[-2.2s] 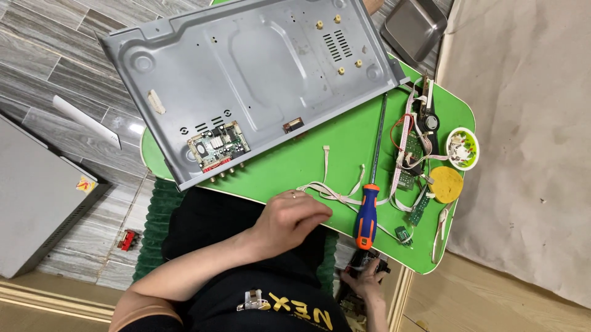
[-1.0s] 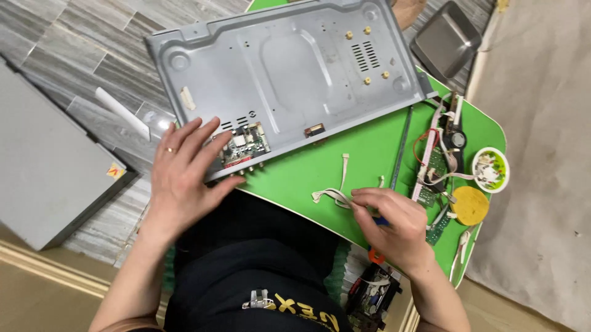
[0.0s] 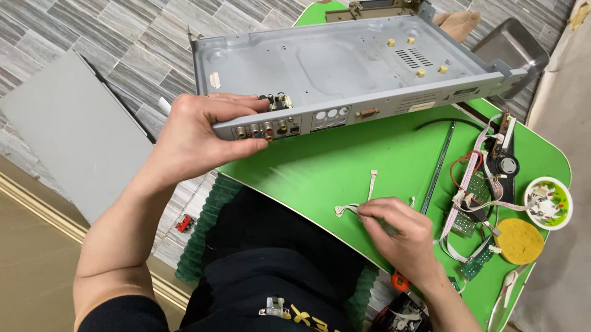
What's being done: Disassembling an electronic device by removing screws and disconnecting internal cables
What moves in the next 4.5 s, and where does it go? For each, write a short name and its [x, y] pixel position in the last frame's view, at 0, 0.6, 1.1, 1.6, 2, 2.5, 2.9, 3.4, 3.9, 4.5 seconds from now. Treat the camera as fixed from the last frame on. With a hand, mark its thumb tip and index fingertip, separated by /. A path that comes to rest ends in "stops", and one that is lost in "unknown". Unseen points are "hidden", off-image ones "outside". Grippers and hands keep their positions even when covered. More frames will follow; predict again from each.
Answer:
gray metal device chassis: [342, 78] [350, 65] [363, 57] [362, 58] [360, 59] [353, 78] [330, 96] [321, 108] [314, 109] [315, 123]
black power switch with wires: [477, 214] [477, 214] [477, 214] [477, 214] [477, 214] [477, 214] [477, 214] [477, 214] [506, 219] [489, 221]
left hand: [265, 144]/[265, 120] [263, 128]/[267, 103] [252, 101]/[265, 87] [249, 102]/[265, 85] [247, 105]/[264, 84] [252, 135]/[265, 108] [269, 179]/[271, 163] [289, 202]/[284, 170] [328, 172]/[324, 157] [320, 173]/[316, 168]
right hand: [360, 215]/[359, 212] [361, 212]/[358, 206] [359, 211]/[355, 206] [357, 211]/[353, 206] [356, 211]/[352, 204] [380, 214]/[378, 208] [556, 268]/[559, 266] [496, 255]/[498, 250] [521, 238]/[527, 232] [507, 328]/[512, 322]

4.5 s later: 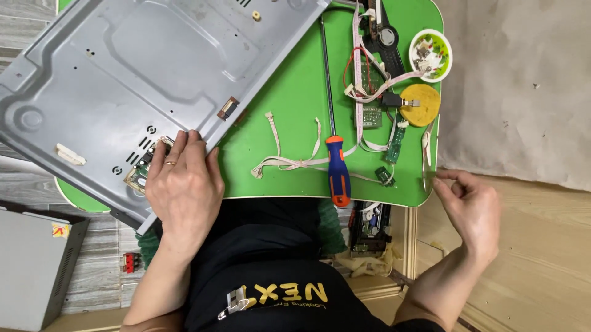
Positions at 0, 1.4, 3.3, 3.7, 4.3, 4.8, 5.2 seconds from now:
black disc drive mechanism: [369, 227] [369, 227] [397, 246] [538, 248] [414, 9] outside outside
left hand: [209, 149]/[201, 146] [214, 145]/[203, 138] [219, 138]/[201, 135] [225, 146]/[201, 135] [230, 146]/[207, 129] [208, 153]/[213, 135] [200, 151]/[203, 139]
right hand: [435, 182]/[437, 175] [398, 87]/[402, 100] [415, 237]/[410, 235] [564, 309]/[546, 274] [448, 87]/[435, 19] [247, 48]/outside [254, 41]/outside

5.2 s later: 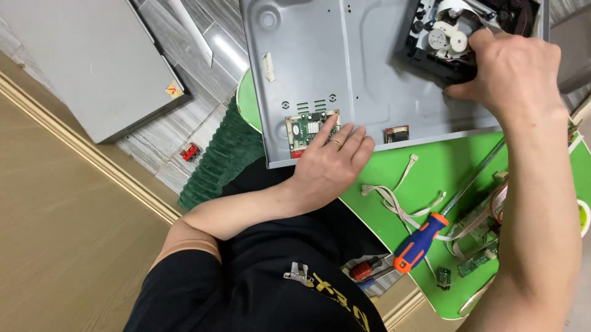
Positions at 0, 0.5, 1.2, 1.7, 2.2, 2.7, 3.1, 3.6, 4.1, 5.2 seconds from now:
black disc drive mechanism: [469, 32] [454, 57] outside stops
red RCA jack block: [190, 152] [190, 152] [194, 114] [200, 45] [382, 126] [401, 150] [378, 110] [379, 125] [387, 128] [419, 154]
left hand: [359, 146]/[368, 140] [262, 170]/[274, 146] [199, 157]/[195, 151] [202, 60]/[198, 37] [376, 135]/[382, 111] [391, 167]/[401, 124] [380, 130]/[396, 92] [386, 137]/[395, 113] [388, 133]/[396, 121] [414, 142]/[444, 128]
right hand: [450, 93]/[482, 55] [475, 78]/[492, 52] [485, 179]/[466, 184] [434, 220]/[414, 202] [411, 231]/[414, 219] [412, 226]/[415, 214] [401, 228]/[403, 217] [387, 230]/[386, 221] [386, 228]/[384, 217] [404, 227]/[414, 222]

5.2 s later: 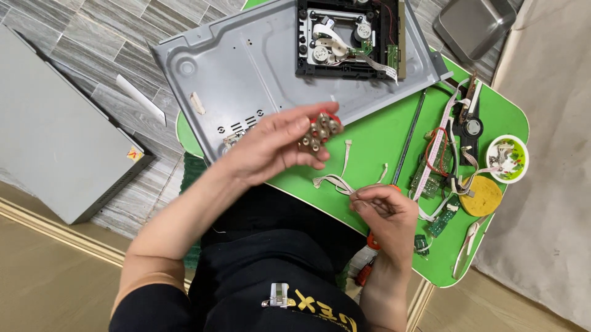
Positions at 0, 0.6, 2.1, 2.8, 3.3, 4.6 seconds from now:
gray metal device chassis: [295, 72] [295, 72] [321, 89] [310, 99] stops
red RCA jack block: [320, 130] [337, 142] [301, 140] stops
left hand: [308, 121]/[335, 106] [335, 162]/[342, 121] [291, 165]/[304, 136] [296, 162]/[302, 134] [312, 155]/[311, 132] [337, 184]/[339, 179]
right hand: [353, 204]/[359, 196] [365, 201]/[371, 196] [290, 191]/[292, 188] [332, 203]/[335, 206] [345, 205]/[351, 212] [481, 225]/[486, 220]

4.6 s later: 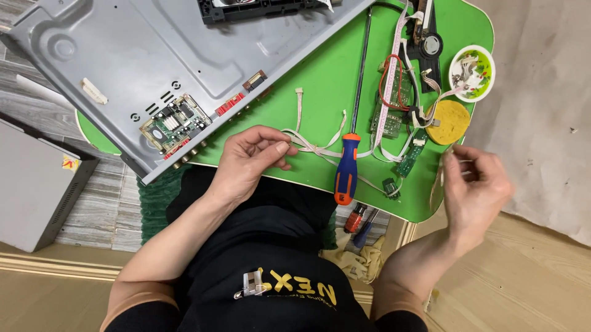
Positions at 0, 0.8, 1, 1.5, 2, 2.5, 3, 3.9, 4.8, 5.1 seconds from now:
long blue and orange screwdriver: [353, 130] [353, 130] [357, 130] [384, 189] [355, 193] [353, 192] [349, 194] [320, 189] [316, 185] [316, 184]
small screw: hidden hidden hidden [279, 119] [284, 117] [285, 119] [285, 116] [249, 111] stops
left hand: [287, 148]/[289, 141] [286, 131]/[291, 125] [287, 131]/[292, 124] [278, 120]/[285, 114] [279, 118]/[285, 113] [282, 120]/[289, 115] [281, 124]/[296, 109] [233, 132]/[234, 94] stops
right hand: [452, 154]/[457, 147] [338, 177]/[366, 145] [341, 177]/[367, 136] [396, 241]/[396, 211] [375, 237]/[378, 213] [374, 235]/[378, 212] [368, 233]/[370, 212] [344, 229]/[345, 205] stops

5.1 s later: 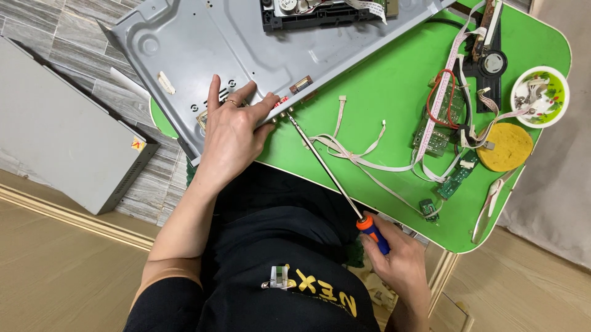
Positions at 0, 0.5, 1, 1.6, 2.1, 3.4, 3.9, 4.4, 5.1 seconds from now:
long blue and orange screwdriver: [345, 194] [346, 194] [357, 192] [355, 193] [357, 193] [361, 196] [358, 195] [364, 193] [366, 194]
right hand: [364, 238]/[370, 215] [364, 237]/[369, 214] [380, 235]/[388, 221] [384, 241]/[391, 224] [390, 242]/[403, 229] [391, 261]/[411, 237] [392, 252]/[407, 232] [414, 245]/[413, 234] [404, 256]/[420, 233]

